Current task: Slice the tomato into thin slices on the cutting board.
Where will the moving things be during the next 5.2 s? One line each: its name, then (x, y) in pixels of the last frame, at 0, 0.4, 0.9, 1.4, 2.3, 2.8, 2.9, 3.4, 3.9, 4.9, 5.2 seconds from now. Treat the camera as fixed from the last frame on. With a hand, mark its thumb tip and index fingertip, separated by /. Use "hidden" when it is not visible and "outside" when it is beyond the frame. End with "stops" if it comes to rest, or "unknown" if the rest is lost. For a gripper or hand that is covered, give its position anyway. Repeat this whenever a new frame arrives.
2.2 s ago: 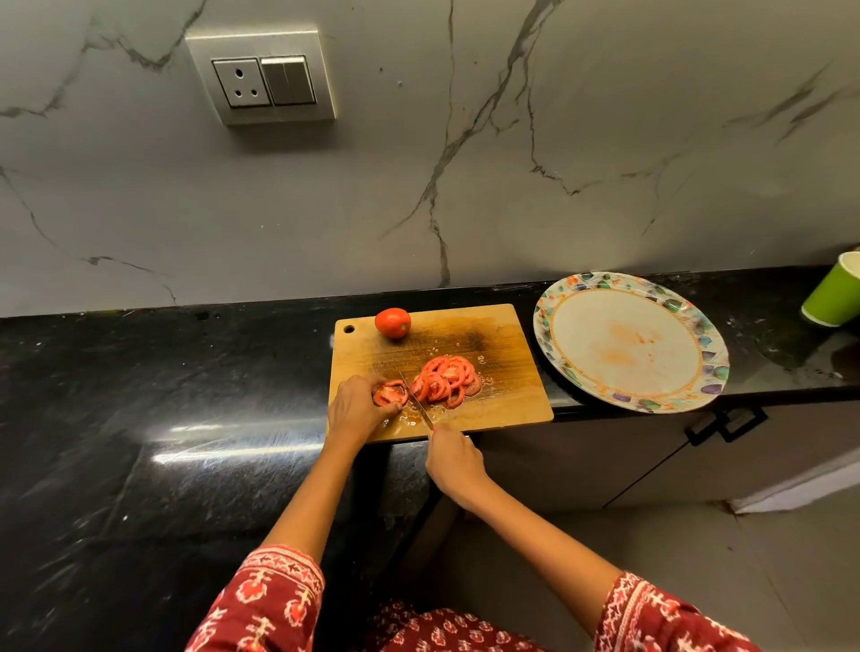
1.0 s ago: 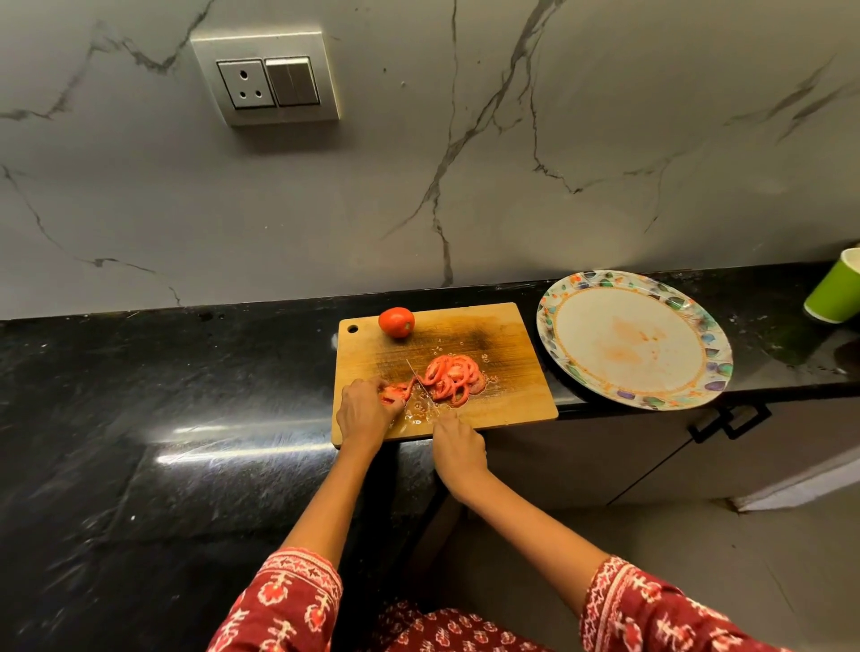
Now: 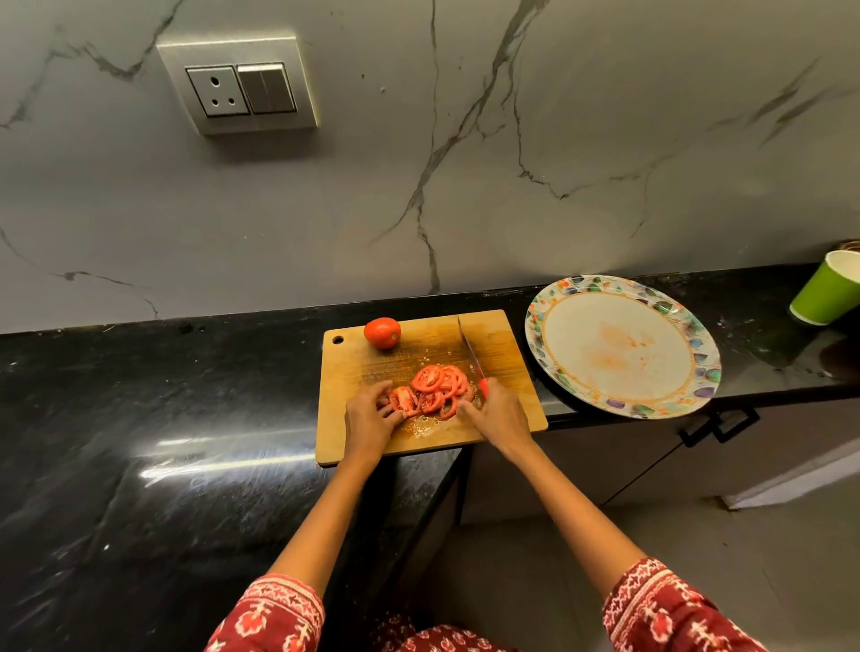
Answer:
small red-handled knife: (474, 359) (465, 344) (490, 324) (484, 302) (421, 337) (410, 342) (417, 351) (407, 379) (406, 379) (401, 378) (407, 386)
red tomato: (382, 333) (382, 333) (382, 333) (382, 333) (405, 368) (395, 376) (393, 374) (385, 379) stops
pile of tomato slices: (435, 390) (445, 378) (460, 358) stops
left hand: (403, 415)/(389, 382) (426, 395)/(411, 367) (434, 377)/(426, 350) (377, 344)/(373, 309) (403, 383)/(399, 342) (407, 390)/(388, 354) (404, 386)/(389, 355) (396, 395)/(372, 364) (399, 395)/(371, 363) (398, 396)/(378, 368) (398, 397)/(379, 369)
right hand: (458, 402)/(477, 397) (456, 396)/(472, 377) (476, 364)/(492, 357) (476, 335)/(483, 337) (418, 373)/(419, 368) (418, 365)/(415, 383) (429, 374)/(421, 392) (420, 400)/(417, 418) (421, 402)/(422, 415) (418, 403)/(418, 402) (425, 417)/(423, 413)

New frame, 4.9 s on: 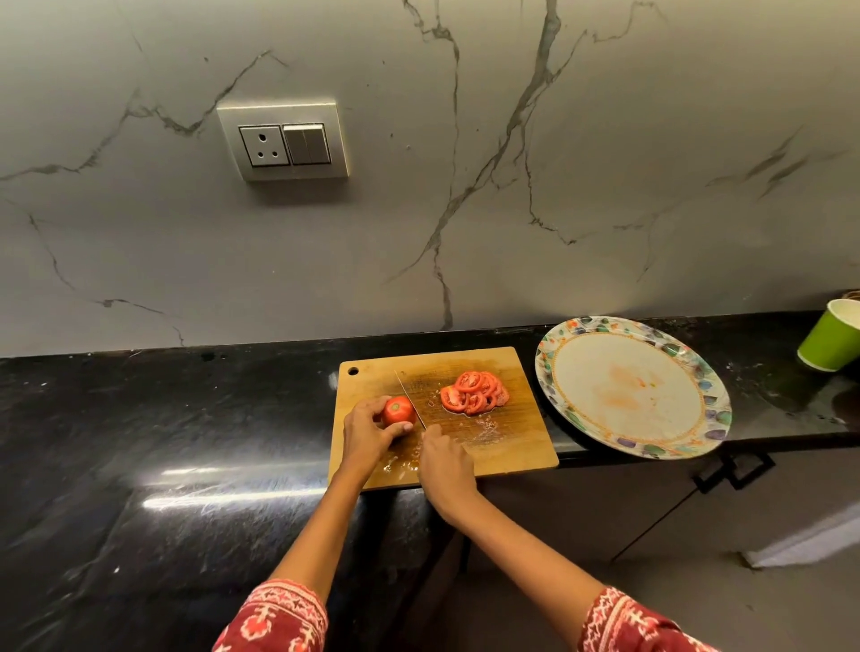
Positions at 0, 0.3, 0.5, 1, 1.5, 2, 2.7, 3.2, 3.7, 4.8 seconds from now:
small red-handled knife: (415, 409) (420, 416) (416, 409) (425, 431) (423, 404) (434, 414) (450, 416) (423, 415) stops
right hand: (431, 433)/(430, 433) (437, 447)/(435, 445) (436, 440)/(431, 435) (440, 454)/(441, 446) (439, 430)/(440, 430) (453, 447)/(453, 446) (466, 446)/(465, 449) (438, 443)/(441, 440) stops

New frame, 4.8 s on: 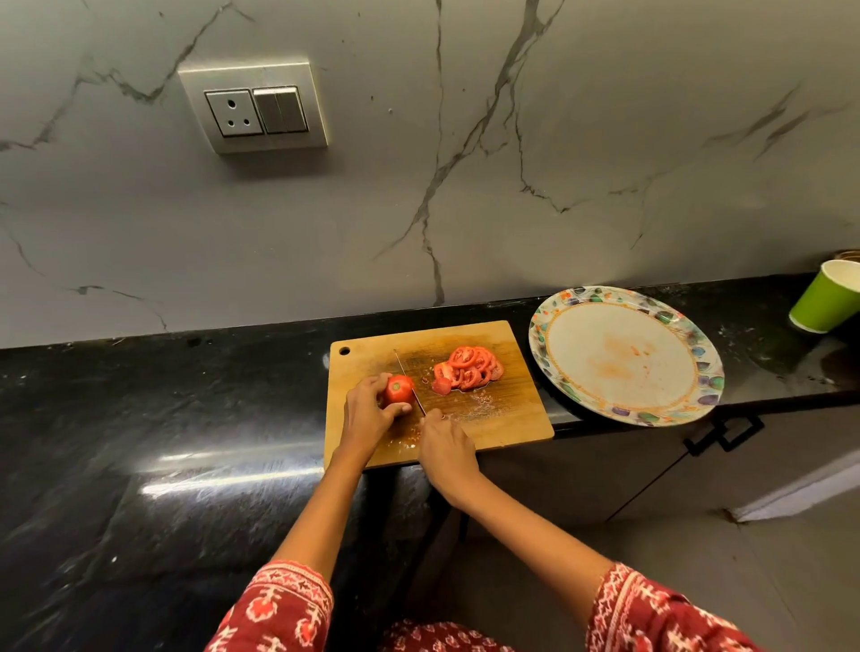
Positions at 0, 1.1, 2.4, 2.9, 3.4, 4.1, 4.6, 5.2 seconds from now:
right hand: (431, 419)/(431, 415) (451, 420)/(449, 419) (424, 401)/(429, 396) (421, 402)/(427, 396) (427, 405)/(429, 408) (419, 402)/(424, 396) (421, 408)/(429, 396) (429, 414)/(428, 413)

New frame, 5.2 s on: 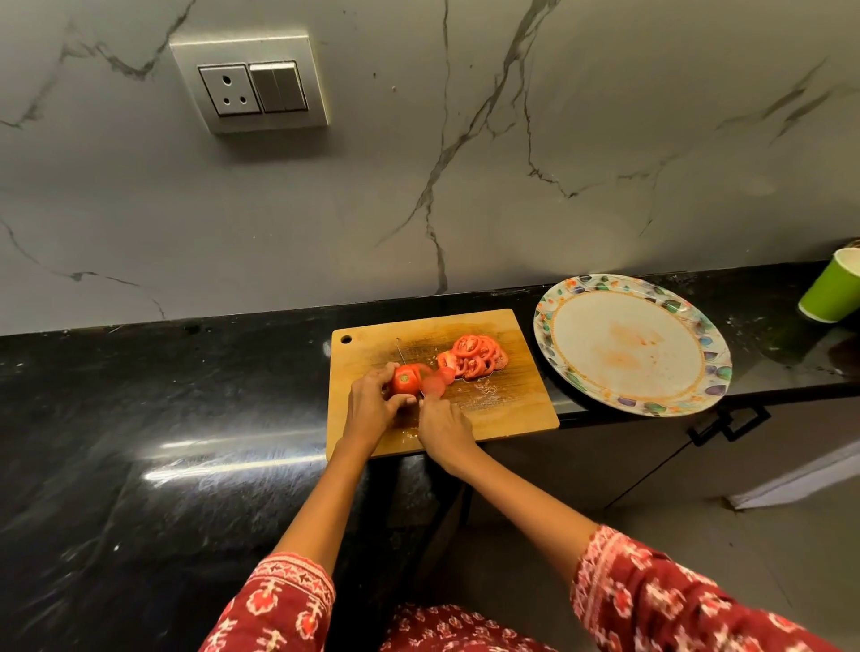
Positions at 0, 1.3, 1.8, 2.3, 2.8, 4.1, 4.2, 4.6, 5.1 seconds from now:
small red-handled knife: (408, 367) (417, 371) (415, 366) (410, 369) (407, 364) (432, 379) (431, 376) (419, 376) (419, 371)
right hand: (433, 404)/(432, 402) (431, 395)/(436, 395) (429, 396)/(431, 389) (426, 395)/(425, 394) (428, 401)/(429, 396) (448, 410)/(450, 427) (441, 399)/(444, 414) (434, 403)/(438, 412) (429, 395)/(433, 401)

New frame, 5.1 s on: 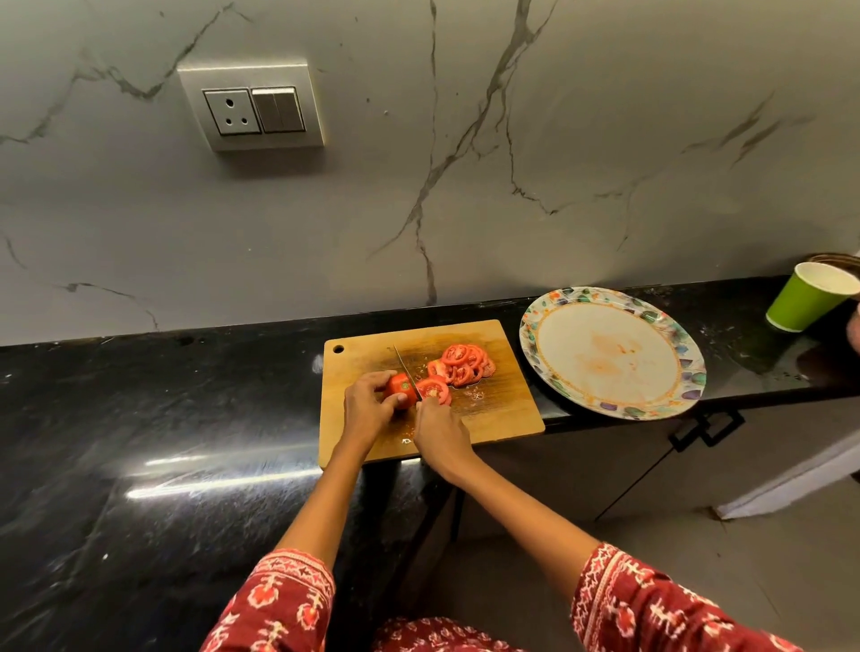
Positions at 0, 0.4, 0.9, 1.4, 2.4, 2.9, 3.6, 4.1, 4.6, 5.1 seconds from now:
small red-handled knife: (410, 378) (409, 382) (406, 378) (401, 375) (394, 376) (406, 402) (426, 405) (407, 381) stops
right hand: (420, 400)/(423, 407) (420, 407)/(426, 410) (415, 405)/(420, 410) (413, 402)/(418, 409) (410, 404)/(415, 410) (420, 419)/(421, 418) (442, 429)/(443, 429) (420, 404)/(422, 417) (422, 404)/(427, 410) (421, 409)/(426, 406)

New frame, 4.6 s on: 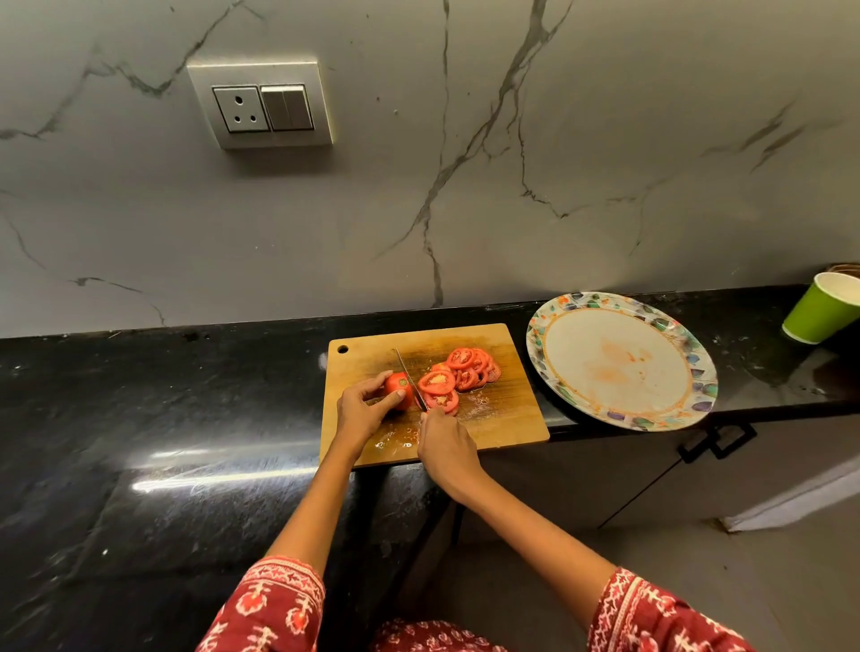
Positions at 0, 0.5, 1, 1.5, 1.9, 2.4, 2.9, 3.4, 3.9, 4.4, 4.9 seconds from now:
small red-handled knife: (413, 384) (408, 386) (410, 381) (408, 379) (406, 378) (406, 375) (404, 376) (400, 377) (411, 412) (429, 412) (413, 413)
left hand: (403, 392)/(391, 371) (402, 393)/(387, 373) (403, 395)/(393, 372) (403, 397)/(394, 373) (401, 394)/(392, 372) (404, 395)/(392, 372) (400, 393)/(389, 374) (401, 394)/(387, 375) (395, 388)/(383, 373) (390, 393)/(380, 375) (387, 400)/(376, 378)
right hand: (425, 409)/(430, 414) (424, 414)/(428, 410) (422, 405)/(428, 406) (420, 403)/(424, 405) (417, 402)/(419, 407) (416, 403)/(418, 408) (411, 403)/(413, 411) (411, 408)/(415, 415) (432, 436)/(429, 430) (446, 441)/(448, 439) (433, 445)/(435, 441)

